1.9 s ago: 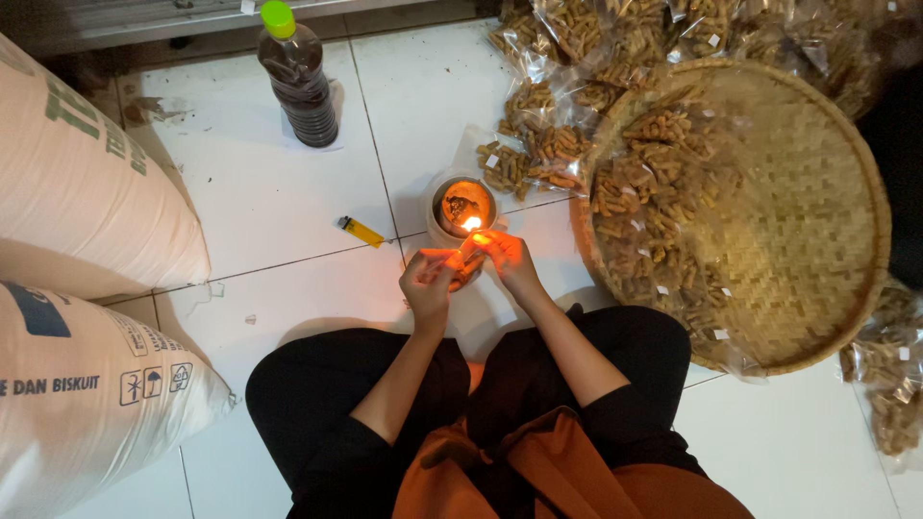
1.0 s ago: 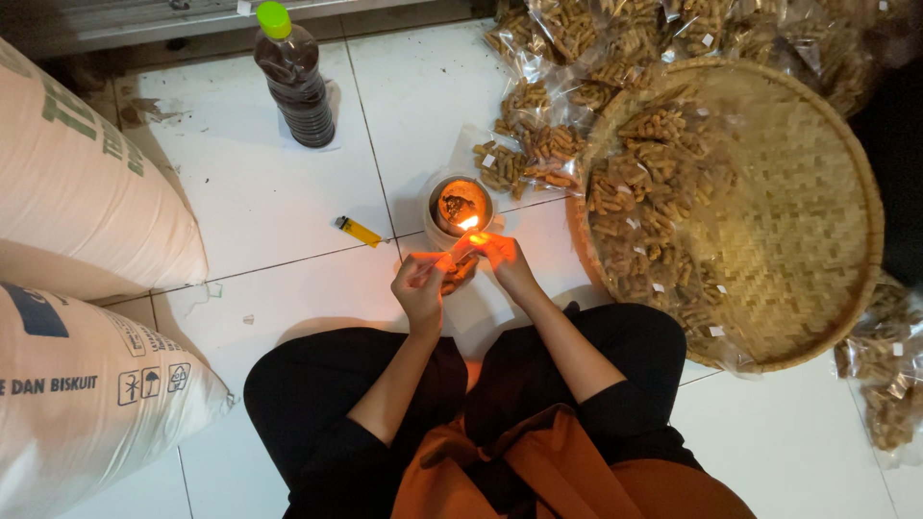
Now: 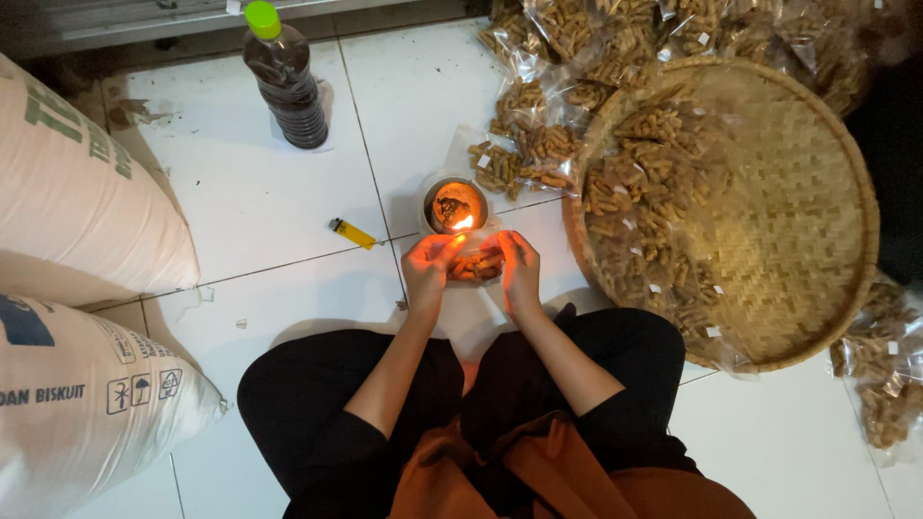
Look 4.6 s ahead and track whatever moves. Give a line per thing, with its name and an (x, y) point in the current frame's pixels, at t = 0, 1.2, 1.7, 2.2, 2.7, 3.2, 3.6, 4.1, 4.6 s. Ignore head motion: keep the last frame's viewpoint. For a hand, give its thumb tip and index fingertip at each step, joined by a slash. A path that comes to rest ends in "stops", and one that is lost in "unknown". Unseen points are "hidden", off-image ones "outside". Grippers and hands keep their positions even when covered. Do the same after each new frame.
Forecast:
clear plastic bag of brown snacks: (475, 261) (482, 261) (483, 261) (486, 261) (489, 261) (491, 262) (493, 263) (493, 262) (497, 295)
left hand: (456, 241)/(457, 241) (461, 244)/(459, 243) (459, 245)/(458, 243) (461, 245)/(456, 244) (461, 247)/(457, 246) (462, 247)/(459, 247) (462, 249)/(461, 246) (467, 250)/(466, 247) (481, 276)/(477, 274)
right hand: (503, 235)/(489, 243) (520, 232)/(505, 241) (524, 235)/(508, 245) (529, 235)/(512, 244) (534, 235)/(519, 242) (538, 238)/(523, 244) (541, 238)/(528, 245) (541, 238)/(543, 239) (516, 272)/(517, 269)

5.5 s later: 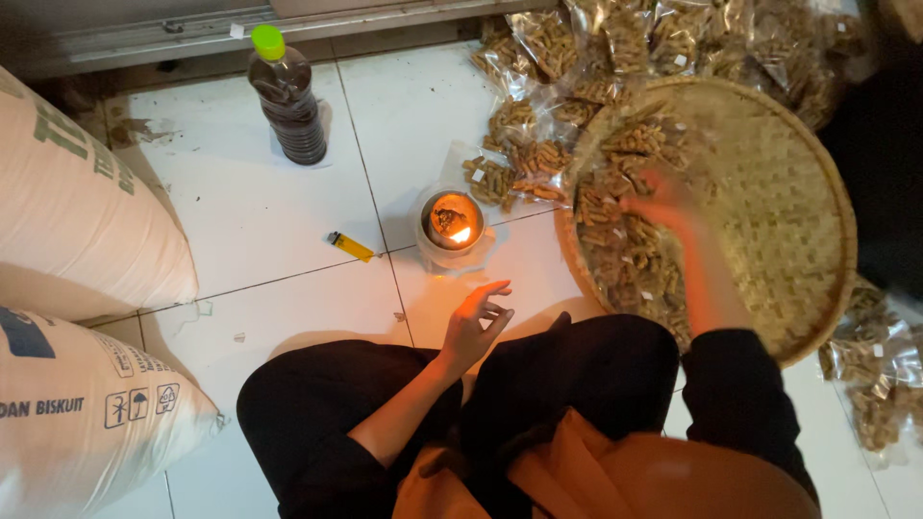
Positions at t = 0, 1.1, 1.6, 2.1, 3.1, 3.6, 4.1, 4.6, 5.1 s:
clear plastic bag of brown snacks: (635, 202) (517, 327) (480, 324) (483, 316) (465, 288) (466, 276) stops
left hand: (509, 313)/(505, 283) (519, 352)/(509, 296) (474, 299)/(470, 291) (440, 287)/(462, 279) (460, 271)/(446, 257) (456, 261)/(453, 258) (453, 260)/(451, 257) (447, 263)/(446, 258) (447, 268)/(448, 262)
right hand: (611, 197)/(633, 160) (596, 237)/(553, 252) (497, 295)/(489, 293) (513, 277)/(500, 279) (475, 264)/(475, 261) (473, 256)/(474, 252) (473, 254)/(476, 253) (473, 252)/(475, 252) (475, 253)/(469, 251)

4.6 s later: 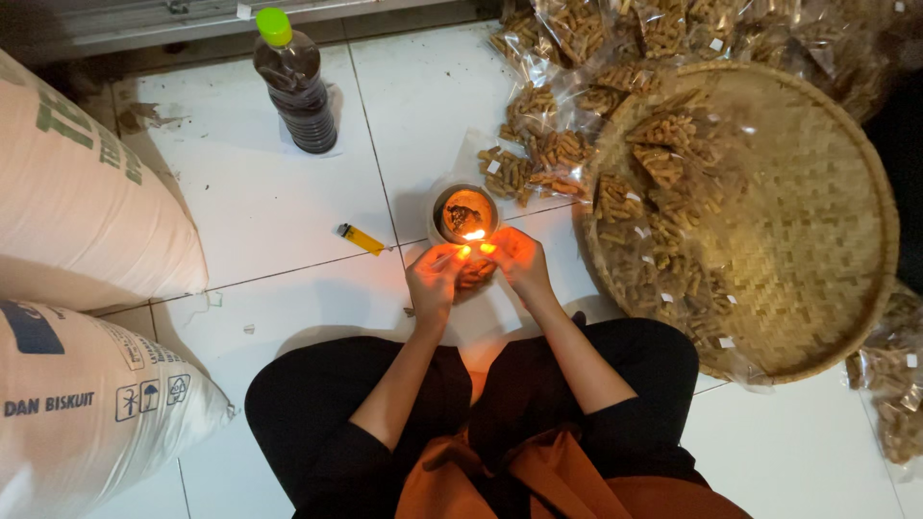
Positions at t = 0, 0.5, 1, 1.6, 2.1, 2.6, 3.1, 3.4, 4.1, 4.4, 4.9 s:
left hand: (459, 257)/(457, 251) (459, 262)/(459, 256) (455, 268)/(454, 264) (446, 274)/(444, 270) (443, 276)/(440, 274) (443, 276)/(442, 273) (463, 253)/(462, 252) stops
right hand: (486, 247)/(488, 246) (488, 248)/(481, 245) (483, 249)/(477, 248) (484, 248)/(473, 249) (484, 249)/(470, 256) (484, 248)/(473, 258) (513, 243)/(500, 255) (516, 242)/(504, 253) (525, 241)/(512, 253) (529, 240)/(514, 253) (533, 240)/(519, 252)

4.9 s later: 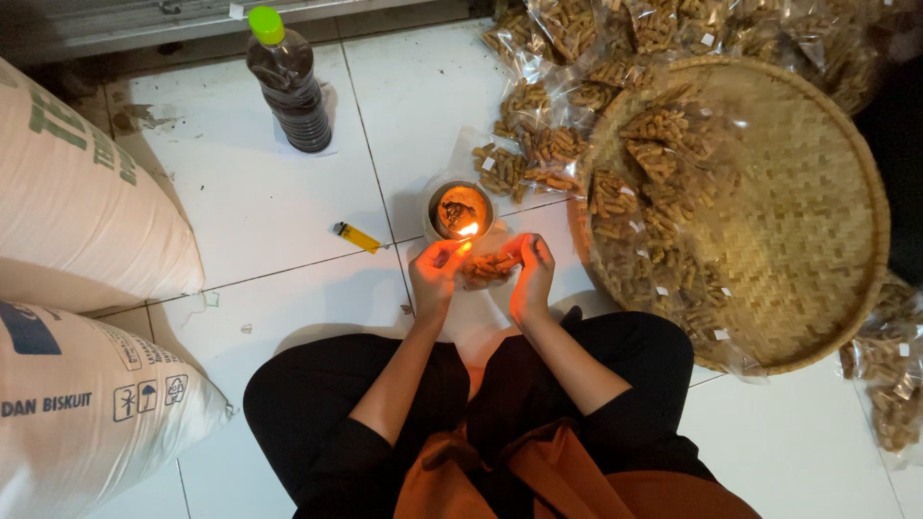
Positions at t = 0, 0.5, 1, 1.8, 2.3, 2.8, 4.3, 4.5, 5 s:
clear plastic bag of brown snacks: (489, 265) (489, 264) (490, 268) (492, 268) (492, 271) (505, 283) hidden hidden hidden
clear plastic bag of brown snacks: (613, 195) (613, 195) (613, 195) (613, 195) (613, 195) (613, 195) (618, 213) (594, 252) (503, 312)
left hand: (463, 249)/(462, 245) (462, 250)/(461, 245) (463, 251)/(461, 246) (467, 251)/(464, 249) (475, 255)/(472, 252) (492, 277)/(488, 274) (523, 317)/(521, 291) (522, 324)/(504, 261) (509, 324)/(498, 303)
right hand: (529, 236)/(515, 248) (531, 238)/(518, 251) (535, 240)/(523, 248) (540, 238)/(527, 247) (539, 228)/(547, 224) (526, 275)/(528, 271) (642, 184)/(638, 178) (643, 233)/(628, 233) (582, 233)/(513, 255)

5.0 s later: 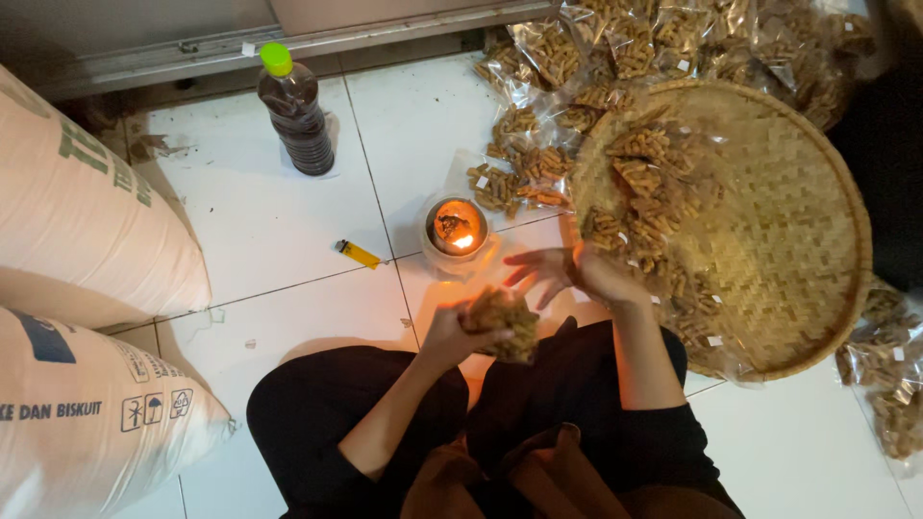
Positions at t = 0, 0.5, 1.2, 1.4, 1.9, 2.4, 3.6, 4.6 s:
clear plastic bag of brown snacks: (500, 323) (477, 304) (470, 309) (474, 309) (480, 312) (474, 310) (470, 283) (469, 276)
left hand: (507, 336)/(496, 315) (491, 312)/(475, 285) (449, 285)/(459, 286) (449, 281)/(457, 274) (435, 270)/(447, 277) (457, 265)/(437, 253) (461, 264)/(459, 258) (456, 267)/(456, 261)
right hand: (571, 239)/(507, 264) (507, 293)/(498, 285) (499, 267)/(488, 278) (502, 268)/(490, 266) (508, 262)/(497, 269) (497, 257)/(486, 265) (481, 262)/(479, 260) (477, 258)/(475, 257)

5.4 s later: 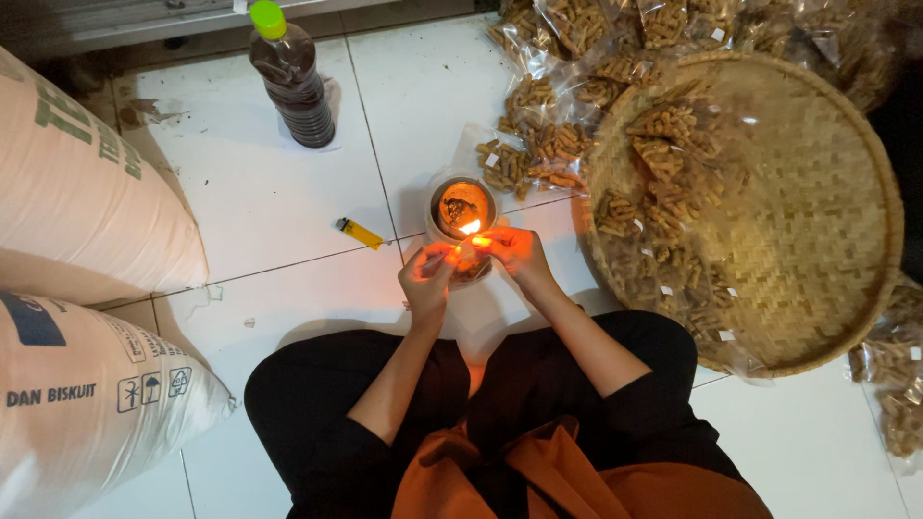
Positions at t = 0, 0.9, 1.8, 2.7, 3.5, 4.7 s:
clear plastic bag of brown snacks: (469, 262) (464, 266) (460, 271) (477, 267) (491, 258) (494, 257)
left hand: (453, 254)/(449, 249) (447, 260)/(444, 259) (436, 265)/(434, 263) (452, 252)/(449, 253) (469, 245)/(464, 244) (470, 246)/(469, 244)
right hand: (482, 243)/(476, 240) (480, 242)/(471, 243) (481, 246)/(469, 252) (499, 239)/(489, 247) (524, 229)/(514, 242) (535, 227)/(524, 245)

